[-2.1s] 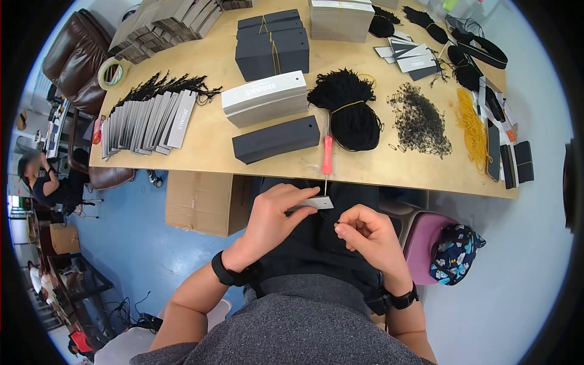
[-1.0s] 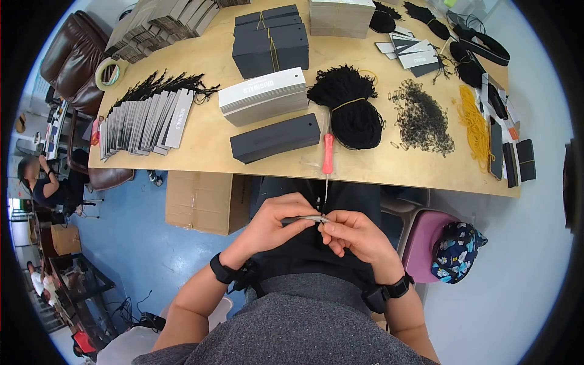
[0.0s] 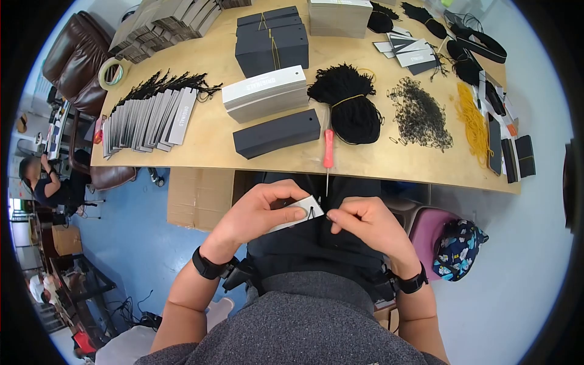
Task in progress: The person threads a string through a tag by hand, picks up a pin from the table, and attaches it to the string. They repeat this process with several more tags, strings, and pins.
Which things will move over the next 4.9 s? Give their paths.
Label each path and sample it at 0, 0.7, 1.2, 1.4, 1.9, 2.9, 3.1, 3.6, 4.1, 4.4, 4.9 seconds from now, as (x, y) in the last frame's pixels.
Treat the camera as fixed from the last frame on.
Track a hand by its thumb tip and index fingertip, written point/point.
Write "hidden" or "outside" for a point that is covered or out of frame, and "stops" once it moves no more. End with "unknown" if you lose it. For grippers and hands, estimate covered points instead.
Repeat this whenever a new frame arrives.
white paper hang tag: (297, 212) (294, 211) (295, 232) (219, 178) (207, 131) (205, 139) stops
black string loop: (319, 215) (332, 204) (351, 209) (261, 155) (218, 99) stops
black string loop: hidden hidden hidden hidden hidden (329, 185) (325, 192) (335, 197) (338, 201) (335, 197) (339, 181)
small black safety pin: hidden hidden hidden hidden hidden hidden hidden hidden hidden (395, 140) (372, 169)
left hand: (304, 214)/(313, 205) (304, 213)/(312, 199) (286, 238)/(312, 211) (208, 187)/(215, 138) (202, 136)/(202, 109) (326, 173)/(339, 177) (324, 184)/(335, 186) (332, 200)/(341, 200) (332, 203)/(335, 202) (330, 195)/(335, 189) (332, 182)/(337, 180)
right hand: (331, 214)/(335, 227) (344, 206)/(341, 202) (388, 184)/(380, 184) (378, 191)/(362, 183) (370, 169)/(370, 164) (314, 262)/(309, 254) (350, 206)/(356, 193) (344, 202)/(346, 196) (342, 206)/(346, 198) (401, 150)/(402, 148) (371, 163)/(371, 170)

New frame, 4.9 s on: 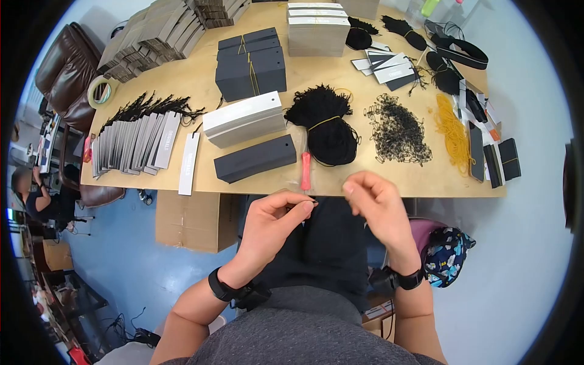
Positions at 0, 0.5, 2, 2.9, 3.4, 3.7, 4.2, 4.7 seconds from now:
black string loop: (315, 203) (311, 206) (301, 214) (310, 221) (304, 223) (304, 219) (303, 214) (310, 212)
small black safety pin: (347, 190) (316, 206) (311, 198) (311, 220) hidden hidden hidden hidden
left hand: (308, 205)/(314, 202) (305, 208)/(311, 204) (289, 216)/(297, 212) (303, 220)/(310, 218) (299, 221)/(303, 222) (300, 222)/(300, 217) (298, 216)/(302, 213) (301, 221)/(307, 211)
right hand: (345, 185)/(346, 190) (323, 199)/(320, 218) (323, 202)/(328, 201) (319, 230)/(318, 213) (316, 227)/(309, 215) (312, 222)/(313, 216) (310, 219)/(314, 213) (318, 216)/(323, 214)

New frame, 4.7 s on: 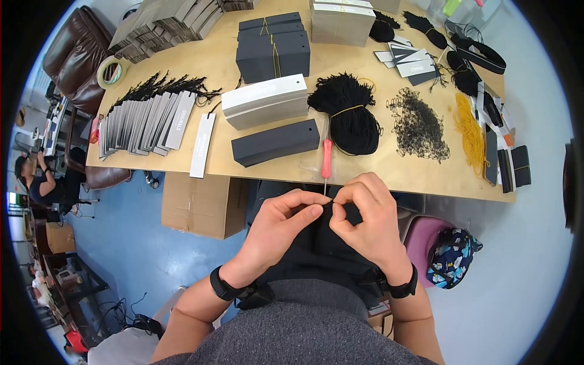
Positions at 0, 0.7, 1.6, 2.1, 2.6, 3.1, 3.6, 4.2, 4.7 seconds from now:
white paper hang tag: (264, 92) (264, 92) (271, 85) (286, 135) (292, 189) (311, 206) (312, 207) (305, 226) (297, 223)
black string loop: (331, 201) (313, 198) (345, 209) (340, 214) (353, 212) (340, 219) (326, 211) (320, 220) (313, 226)
left hand: (321, 210)/(328, 200) (302, 206)/(310, 188) (277, 91)/(275, 73) (288, 141)/(288, 122) (291, 199)/(291, 174) (311, 213)/(313, 192) (312, 214)/(318, 202) (303, 231)/(314, 218) (303, 229)/(310, 218)
right hand: (340, 206)/(346, 204) (373, 203)/(377, 183) (352, 213)/(351, 211) (346, 218)/(345, 216) (359, 216)/(357, 214) (346, 222)/(345, 221) (333, 211)/(331, 216) (338, 209)/(329, 208) (328, 235)/(331, 240)

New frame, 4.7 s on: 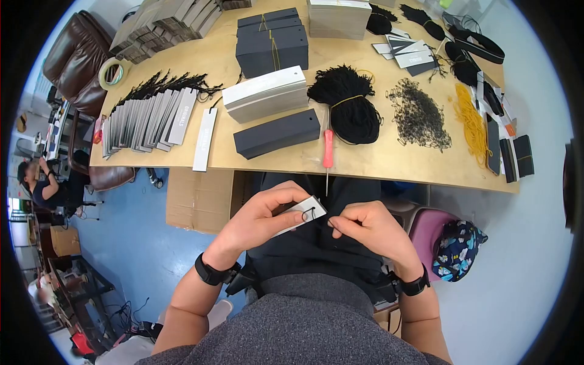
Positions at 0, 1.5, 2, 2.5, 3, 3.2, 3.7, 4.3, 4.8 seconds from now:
white paper hang tag: (299, 213) (186, 131) (206, 139) stops
black string loop: (316, 216) (190, 82) (218, 98) stops
black string loop: hidden hidden hidden (360, 146) (328, 189) (328, 187) (334, 194) (333, 202) (320, 195)
left hand: (305, 218)/(313, 206) (185, 125)/(181, 84) (188, 137)/(185, 108) (325, 195)/(339, 182) (331, 169)/(345, 177) (330, 176)/(341, 179) (330, 197)/(338, 200) (327, 202)/(335, 205) (316, 194)/(317, 193)
right hand: (331, 224)/(334, 229) (353, 214)/(339, 200) (367, 160)/(368, 150) (363, 162)/(366, 156) (320, 252)/(315, 242) (306, 258)/(302, 250) (341, 200)/(341, 191) (344, 203)/(341, 187) (399, 158)/(401, 154)

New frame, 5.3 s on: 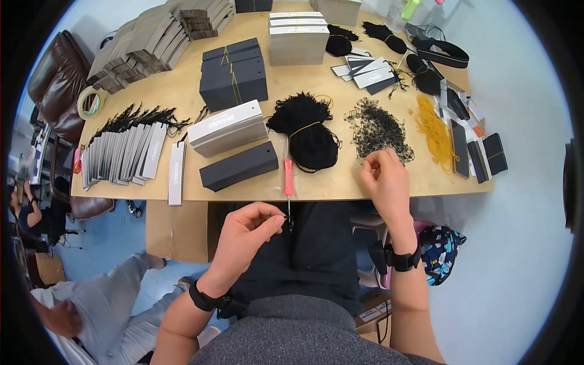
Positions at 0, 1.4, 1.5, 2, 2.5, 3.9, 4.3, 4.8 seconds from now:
small black safety pin: (362, 162) (294, 214) (294, 212) (290, 202) (287, 214) hidden hidden hidden
right hand: (366, 164)/(370, 163) (294, 221)/(293, 221) (301, 218)/(304, 201) (302, 207)/(305, 203) (293, 221)/(298, 220) (288, 228)/(284, 219) (292, 221)/(292, 211) (289, 221)/(291, 218)

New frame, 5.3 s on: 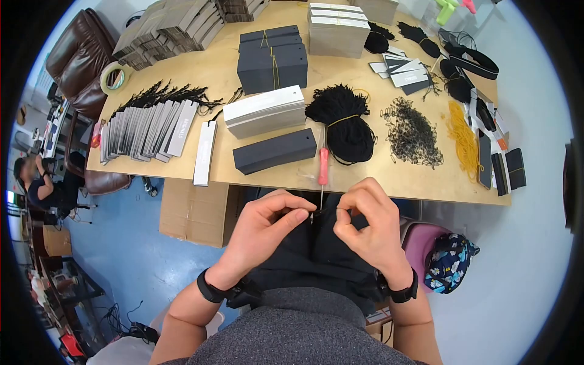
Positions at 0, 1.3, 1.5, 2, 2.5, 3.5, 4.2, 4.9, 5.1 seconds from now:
white paper hang tag: (264, 102) (267, 92) (287, 140) (284, 139) (288, 198) (310, 205) (299, 229) (296, 228) (293, 226)
black string loop: (321, 212) (325, 226) (325, 225) (339, 229) (352, 232) (322, 221) (315, 237) (314, 227) (311, 229)
left hand: (304, 214)/(311, 207) (272, 102)/(269, 78) (286, 152)/(287, 126) (285, 148)/(285, 127) (292, 212)/(299, 185) (313, 216)/(319, 204) (302, 235)/(309, 224) (301, 234)/(307, 224) (299, 230)/(304, 222)
right hand: (343, 213)/(348, 208) (332, 231)/(332, 229) (332, 230)/(333, 228) unknown

